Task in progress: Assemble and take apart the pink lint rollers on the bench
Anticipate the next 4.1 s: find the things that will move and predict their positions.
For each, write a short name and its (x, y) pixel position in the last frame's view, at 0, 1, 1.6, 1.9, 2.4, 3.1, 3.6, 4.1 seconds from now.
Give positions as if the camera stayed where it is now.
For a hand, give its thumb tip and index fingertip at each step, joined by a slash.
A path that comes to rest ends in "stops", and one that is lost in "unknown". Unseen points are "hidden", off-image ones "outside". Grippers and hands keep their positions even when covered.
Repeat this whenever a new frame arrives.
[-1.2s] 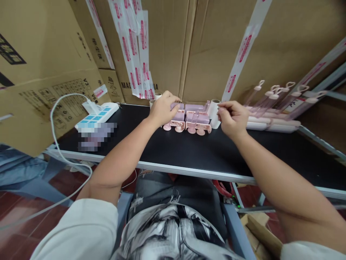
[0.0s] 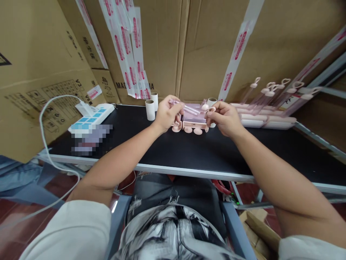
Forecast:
translucent purple handle tube: (187, 109) (195, 110) (190, 122) (190, 121) (189, 122) (189, 115) (177, 118) (185, 140)
pink handle cap with loop: (208, 108) (212, 112) (202, 121) (202, 120) (200, 122) (204, 113) (176, 140) hidden
white lint paper roll: (212, 123) (212, 123) (212, 123) (212, 123) (212, 123) (212, 123) (212, 123) (219, 113)
left hand: (184, 102)/(178, 104) (185, 104)/(181, 107) (193, 127)/(188, 127) (192, 127)/(187, 127) (190, 127)/(186, 127) (186, 123)/(186, 114) (189, 108)/(180, 112) (184, 148)/(183, 143)
right hand: (204, 114)/(211, 114) (207, 114)/(211, 111) (200, 124)/(198, 119) (200, 124)/(198, 121) (197, 125)/(197, 123) (207, 111)/(206, 108) (221, 103)/(222, 102) (216, 109)/(221, 101)

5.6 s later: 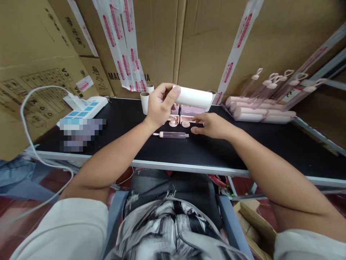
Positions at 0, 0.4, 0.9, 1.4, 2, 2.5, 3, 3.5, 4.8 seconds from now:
white lint paper roll: (193, 98) (193, 96) (193, 92) (195, 97) (194, 102) (179, 97) (183, 103) (184, 104) (188, 108)
round pink end cap: hidden hidden (220, 96) (213, 97) (208, 110) hidden hidden hidden hidden
round pink end cap: (185, 124) (185, 124) (185, 124) (185, 124) (185, 124) (185, 124) hidden hidden (207, 100)
left hand: (178, 85)/(178, 92) (172, 82)/(177, 92) (176, 82)/(178, 94) (181, 85)/(178, 99) (180, 84)/(182, 95) (190, 93)/(183, 94) (196, 103)/(187, 98) (197, 107)/(189, 100) (196, 119)/(194, 107)
right hand: (192, 130)/(190, 123) (194, 131)/(190, 128) (218, 97)/(223, 107) (208, 109)/(213, 105) (204, 115)/(206, 99) (189, 121)/(188, 111) (189, 129)/(186, 124) (195, 130)/(194, 132) (205, 103)/(205, 99)

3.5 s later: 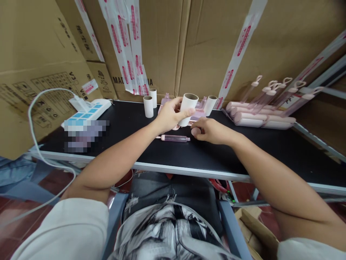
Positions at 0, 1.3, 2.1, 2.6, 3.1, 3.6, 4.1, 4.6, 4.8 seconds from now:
white lint paper roll: (188, 109) (192, 113) (194, 115) (189, 103) (183, 105) (182, 105) (187, 112) (191, 121) (190, 122)
round pink end cap: hidden (208, 105) (199, 113) (191, 95) (184, 89) (181, 90) hidden hidden hidden
pink roller frame: (192, 123) (192, 123) (192, 123) (192, 123) (196, 124) (200, 128) (201, 132) stops
left hand: (199, 111)/(191, 104) (198, 123)/(195, 111) (200, 126)/(196, 113) (195, 111)/(190, 89) (190, 102)/(183, 86) (185, 96)/(182, 90) (195, 106)/(188, 96) (198, 110)/(195, 107) (197, 113)/(196, 108)
right hand: (196, 134)/(195, 136) (206, 108)/(207, 104) (201, 120)/(203, 102) (202, 114)/(203, 103) (205, 131)/(202, 124) (209, 123)/(205, 123) (201, 119)/(206, 119) (199, 102)/(204, 120) (199, 104)/(203, 120)

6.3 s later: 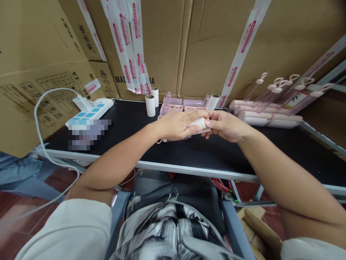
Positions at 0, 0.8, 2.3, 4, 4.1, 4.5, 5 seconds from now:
translucent purple handle tube: (177, 137) (177, 137) (177, 137) (200, 116) (200, 116) (200, 119) (200, 123)
white lint paper roll: (197, 124) (195, 120) (193, 118) hidden (181, 109) (184, 112) (188, 113)
pink roller frame: (201, 131) (203, 117) (201, 116) hidden (190, 112) (192, 116) (194, 119)
left hand: (203, 130)/(208, 118) (196, 126)/(200, 109) (198, 123)/(199, 107) unknown
right hand: (203, 125)/(202, 125) (200, 124)/(202, 119) (196, 126)/(194, 115) (197, 123)/(197, 118) (195, 124)/(194, 120) (193, 125)/(189, 120) (190, 128)/(192, 130)

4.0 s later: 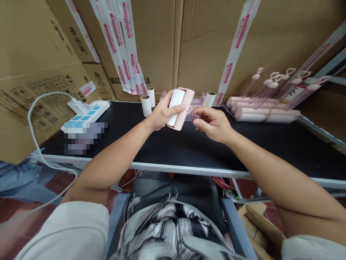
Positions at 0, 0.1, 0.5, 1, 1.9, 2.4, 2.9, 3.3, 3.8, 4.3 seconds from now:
translucent purple handle tube: (192, 116) (192, 116) (194, 119) (193, 122) (199, 118) (228, 105) (238, 103) (216, 116) (211, 118) (208, 123)
pink handle cap with loop: hidden hidden hidden hidden hidden (227, 122) (237, 119) (232, 130) (222, 133) (218, 136)
white lint paper roll: hidden (176, 108) (180, 111) (183, 112) (186, 110) (230, 70) (245, 63) (201, 99) (195, 101) (194, 101)
pink roller frame: hidden (185, 111) (187, 115) (189, 118) (193, 115) (231, 82) (245, 76) (207, 105) (201, 107) (199, 107)
translucent purple roller cover: hidden hidden hidden hidden hidden (199, 114) (205, 107) (184, 79) (184, 89) (193, 98)
right hand: (192, 122)/(192, 117) (191, 123)/(190, 119) (189, 125)/(185, 120) (186, 127)/(189, 129) (191, 124)/(190, 116) (222, 89)/(222, 93) (234, 83)/(232, 88) (204, 112)/(209, 114) (197, 116)/(204, 117) (197, 113)/(201, 117)

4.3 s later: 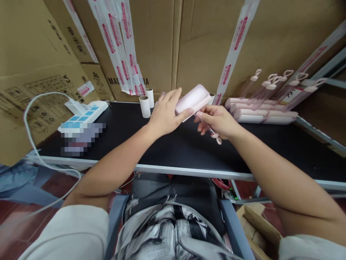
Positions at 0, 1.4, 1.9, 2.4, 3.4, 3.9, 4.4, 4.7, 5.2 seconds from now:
translucent purple handle tube: (207, 124) (118, 85) (119, 85) (115, 85) (110, 84) stops
pink handle cap with loop: (217, 138) (114, 72) (114, 73) (110, 72) (105, 71) stops
white lint paper roll: (193, 102) (122, 101) (123, 99) (120, 100) (116, 100) stops
pink roller frame: (197, 108) (122, 95) (122, 95) (119, 95) (115, 95) stops
translucent purple roller cover: (191, 99) (122, 102) (123, 100) (120, 101) (116, 101) stops
translucent purple handle tube: hidden (160, 111) (160, 111) (160, 111) (162, 111) (159, 98) (171, 101) (173, 105) (176, 104)
pink handle cap with loop: hidden (170, 119) (170, 119) (170, 119) (173, 120) (183, 102) (187, 102) (188, 105) (192, 104)
left hand: (192, 111)/(185, 92) (122, 101)/(120, 93) (134, 80)/(129, 83) (122, 85)/(107, 76) (166, 111)/(161, 110) (157, 90)/(152, 94) (170, 96)/(162, 99) (173, 106)/(171, 107) (174, 105)/(173, 109)
right hand: (196, 114)/(200, 118) (205, 111)/(196, 110) (201, 115)/(194, 113) (206, 103)/(207, 104) (171, 121)/(176, 123) (183, 103)/(196, 107) (186, 105)/(194, 105) (185, 110)/(188, 106) (187, 108)/(190, 105)

